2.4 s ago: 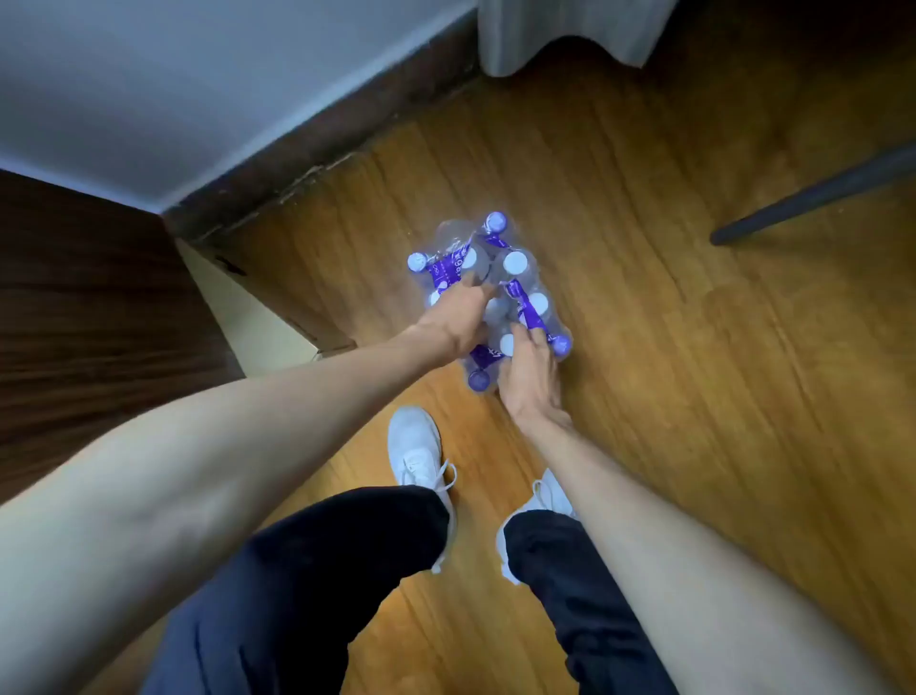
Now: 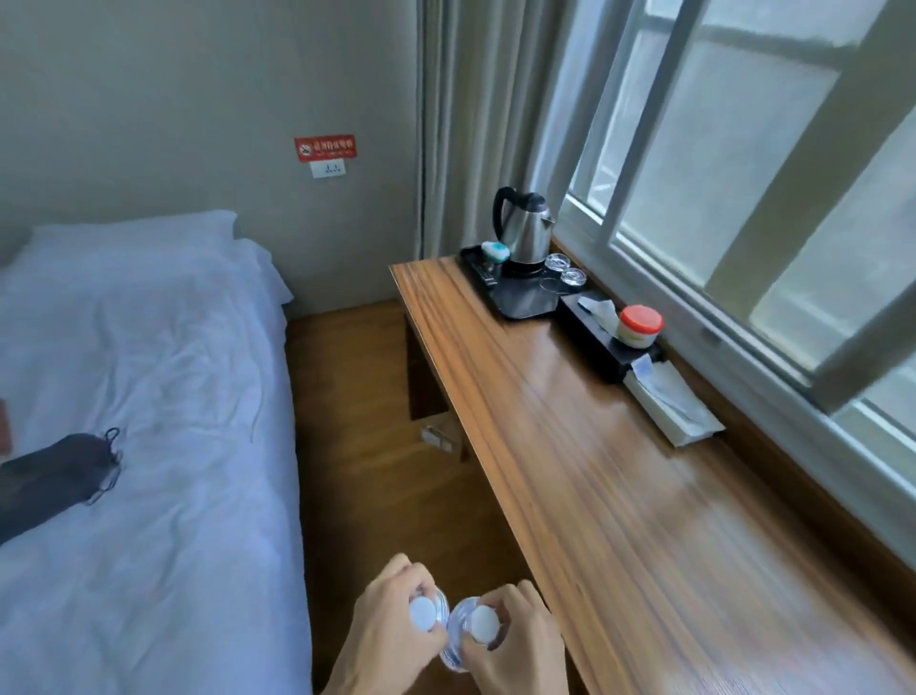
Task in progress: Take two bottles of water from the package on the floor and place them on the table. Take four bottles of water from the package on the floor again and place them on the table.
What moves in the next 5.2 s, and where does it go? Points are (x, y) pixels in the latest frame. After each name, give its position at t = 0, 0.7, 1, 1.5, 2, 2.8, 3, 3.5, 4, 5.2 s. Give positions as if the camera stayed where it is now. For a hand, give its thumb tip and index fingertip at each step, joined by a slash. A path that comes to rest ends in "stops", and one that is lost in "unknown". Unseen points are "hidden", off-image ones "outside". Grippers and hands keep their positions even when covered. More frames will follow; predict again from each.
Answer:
clear water bottle with white cap and blue label: (428, 613) (395, 287) (410, 241) (451, 226) (459, 226) (456, 229) (449, 211) (453, 224) hidden hidden
clear water bottle with white cap and blue label: (467, 635) (421, 330) (429, 292) (461, 277) (472, 275) (477, 274) (477, 273) (477, 273) hidden hidden
left hand: (455, 616)/(434, 607) (405, 298)/(395, 280) (419, 251)/(414, 237) (456, 232)/(459, 225) (471, 230)/(478, 223) (468, 232)/(482, 224) (457, 218)/(468, 206) (477, 355)/(514, 348) (541, 550)/(595, 557) outside
right hand: (442, 653)/(480, 628) (415, 298)/(429, 290) (428, 258)/(439, 256) (463, 242)/(468, 240) (472, 235)/(482, 234) (469, 235)/(491, 232) (465, 236)/(491, 236) (487, 370)/(520, 391) (525, 638)/outside outside

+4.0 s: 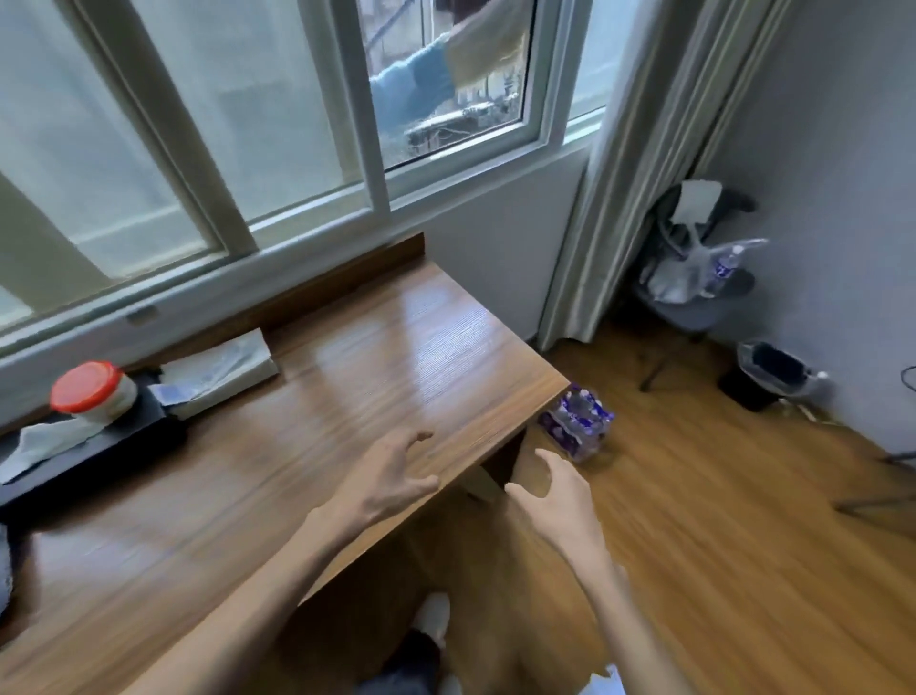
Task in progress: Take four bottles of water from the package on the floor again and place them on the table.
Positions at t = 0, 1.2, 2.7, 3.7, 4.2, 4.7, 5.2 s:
clear water bottle with white cap and blue label: hidden hidden hidden hidden (610, 332) (661, 287) (664, 365)
clear water bottle with white cap and loose blue label: hidden hidden hidden (596, 395) (628, 340) (684, 284) (683, 344)
left hand: (441, 475)/(432, 427) (648, 340)/(627, 334) (580, 395)/(569, 387) (579, 392)/(579, 384) (613, 346)/(614, 332) (665, 295)/(659, 284) (662, 361)/(648, 357)
right hand: (511, 481)/(538, 444) (671, 352)/(671, 348) (584, 405)/(599, 403) (593, 393)/(595, 387) (627, 341)/(625, 334) (684, 284)/(670, 275) (672, 347)/(660, 339)

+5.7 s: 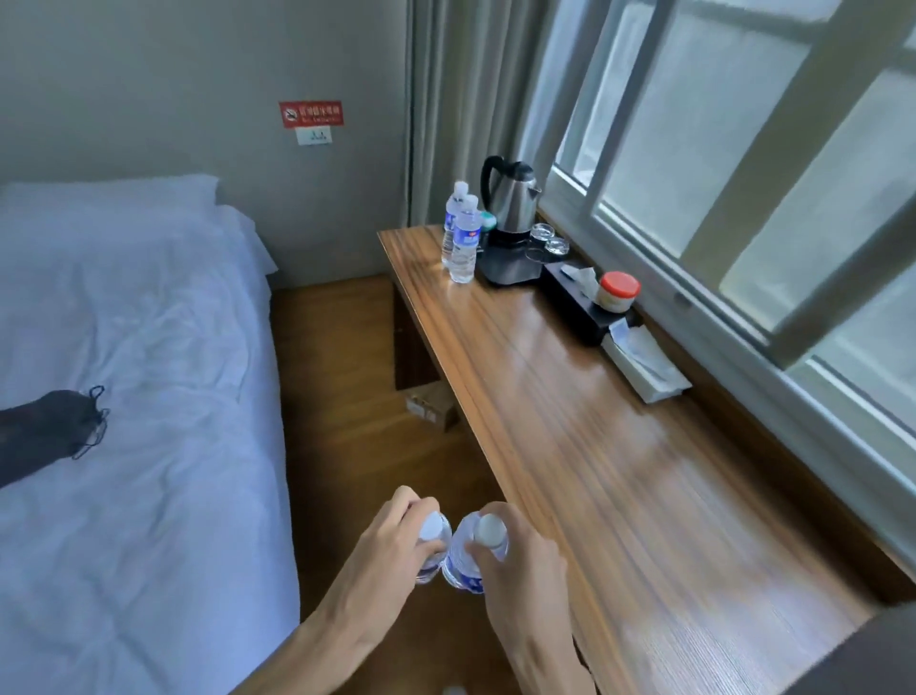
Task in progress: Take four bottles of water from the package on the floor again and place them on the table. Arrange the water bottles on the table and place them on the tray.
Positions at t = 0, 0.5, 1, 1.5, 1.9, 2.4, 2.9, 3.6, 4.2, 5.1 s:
clear water bottle with white cap and blue label: (455, 225) (455, 225) (455, 225) (455, 225) (455, 225) (455, 225) (455, 225) (455, 225) (459, 221) (511, 188)
clear water bottle with white cap and blue label: (465, 241) (465, 241) (465, 241) (465, 241) (465, 241) (465, 241) (465, 241) (465, 241) (468, 236) (517, 204)
clear water bottle with white cap and blue label: (431, 546) (391, 390) (379, 284) (414, 239) (432, 234) stops
clear water bottle with white cap and loose blue label: (474, 552) (425, 371) (403, 286) (424, 256) (440, 251) stops
left hand: (444, 547)/(445, 519) (397, 351)/(393, 337) (381, 243)/(382, 232) (414, 199)/(420, 192) (436, 196)/(443, 188) (437, 196)/(448, 188) (437, 194)/(447, 187) (442, 183)/(455, 181) (445, 225)/(473, 219) (503, 197)/(522, 184)
right hand: (470, 530)/(478, 508) (412, 332)/(416, 320) (388, 242)/(395, 234) (416, 210)/(424, 206) (437, 205)/(444, 203) (438, 203)/(449, 199) (439, 204)/(455, 202) (473, 217)/(484, 214) (457, 232)/(477, 224) (506, 199)/(530, 198)

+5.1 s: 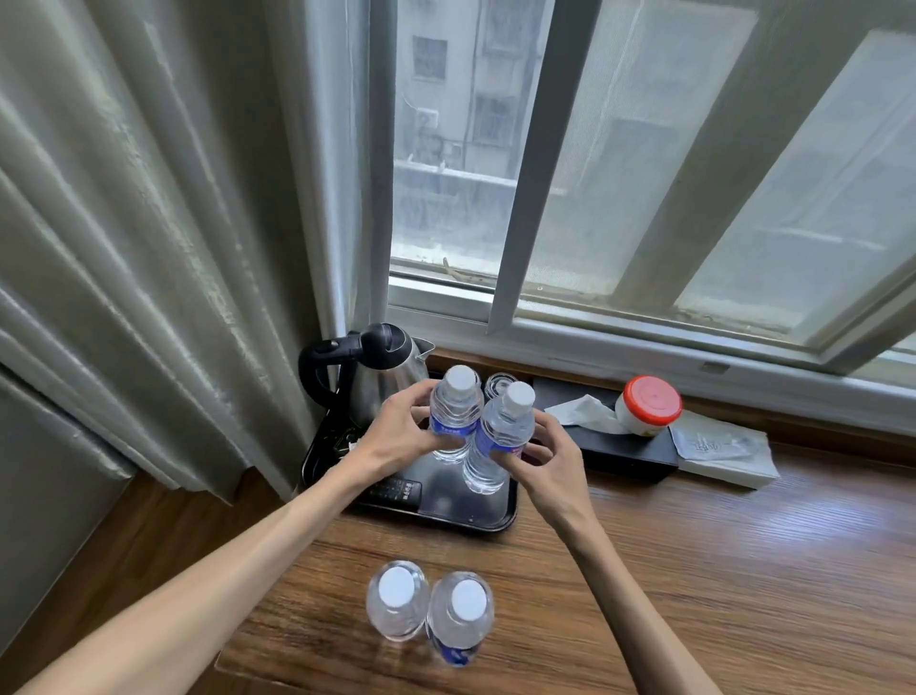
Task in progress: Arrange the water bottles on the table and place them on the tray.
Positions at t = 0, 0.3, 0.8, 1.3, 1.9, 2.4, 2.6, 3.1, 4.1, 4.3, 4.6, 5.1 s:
clear water bottle with white cap and blue label: (455, 414) (456, 413) (449, 422) (450, 422) (448, 431) (445, 468) stops
clear water bottle with white cap and blue label: (499, 436) (498, 432) (491, 434) (493, 434) (492, 440) (492, 478) stops
clear water bottle with white cap and blue label: (398, 600) (398, 600) (398, 600) (398, 600) (398, 600) (398, 600) (398, 600) (398, 600) (393, 596) (374, 564) (357, 472) (388, 404)
clear water bottle with white cap and loose blue label: (459, 615) (459, 615) (459, 615) (459, 615) (459, 615) (459, 615) (459, 615) (459, 615) (458, 608) (476, 598) (559, 545) (564, 449)
left hand: (466, 443)/(460, 390) (470, 437)/(459, 393) (467, 445)/(449, 405) (469, 446)/(456, 404) (470, 455)/(455, 412) (468, 494)/(454, 446) (470, 496)/(455, 445) (351, 532)/(383, 481) (422, 647)/(407, 565) (401, 611)/(384, 536) (382, 511)/(366, 456) (418, 430)/(395, 383)
right hand: (488, 451)/(512, 411) (484, 444)/(509, 410) (474, 445)/(505, 413) (474, 452)/(499, 406) (474, 460)/(499, 415) (475, 498)/(497, 448) (474, 501)/(497, 450) (526, 551)/(527, 506) (422, 647)/(468, 582) (446, 639)/(485, 580) (526, 572)/(563, 533) (545, 470)/(572, 440)

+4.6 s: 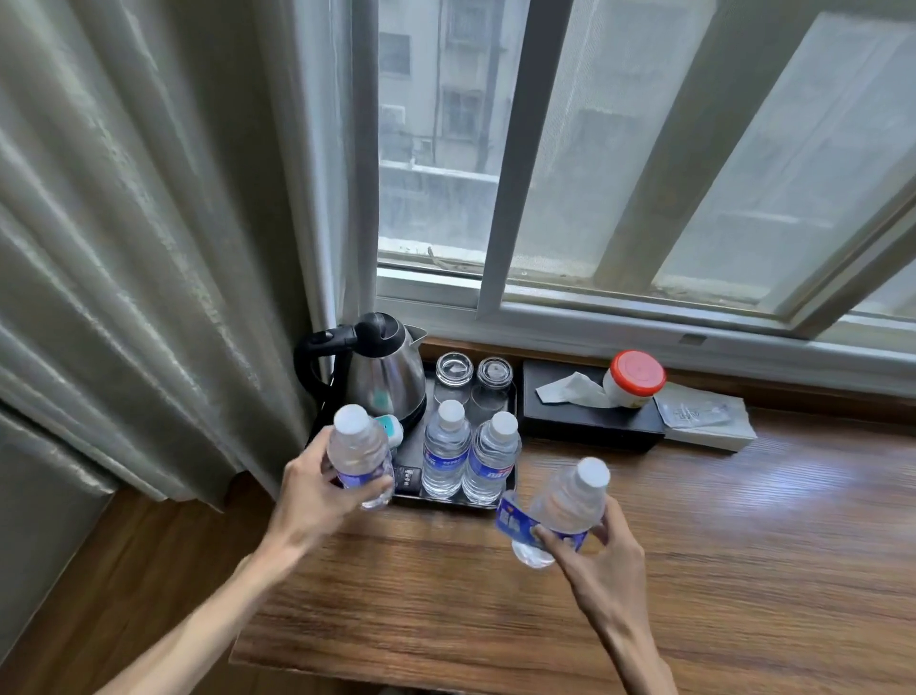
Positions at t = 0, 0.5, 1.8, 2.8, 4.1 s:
clear water bottle with white cap and blue label: (362, 457) (388, 389) (451, 392) stops
clear water bottle with white cap and loose blue label: (561, 513) (559, 424) (492, 407) stops
left hand: (390, 491)/(371, 439) (420, 411)/(394, 368) (471, 418)/(461, 376) (446, 419)/(462, 381) (451, 403)/(453, 382)
right hand: (533, 538)/(565, 499) (543, 443)/(567, 413) (484, 426)/(495, 390) (504, 428)/(494, 389) (502, 417)/(496, 390)

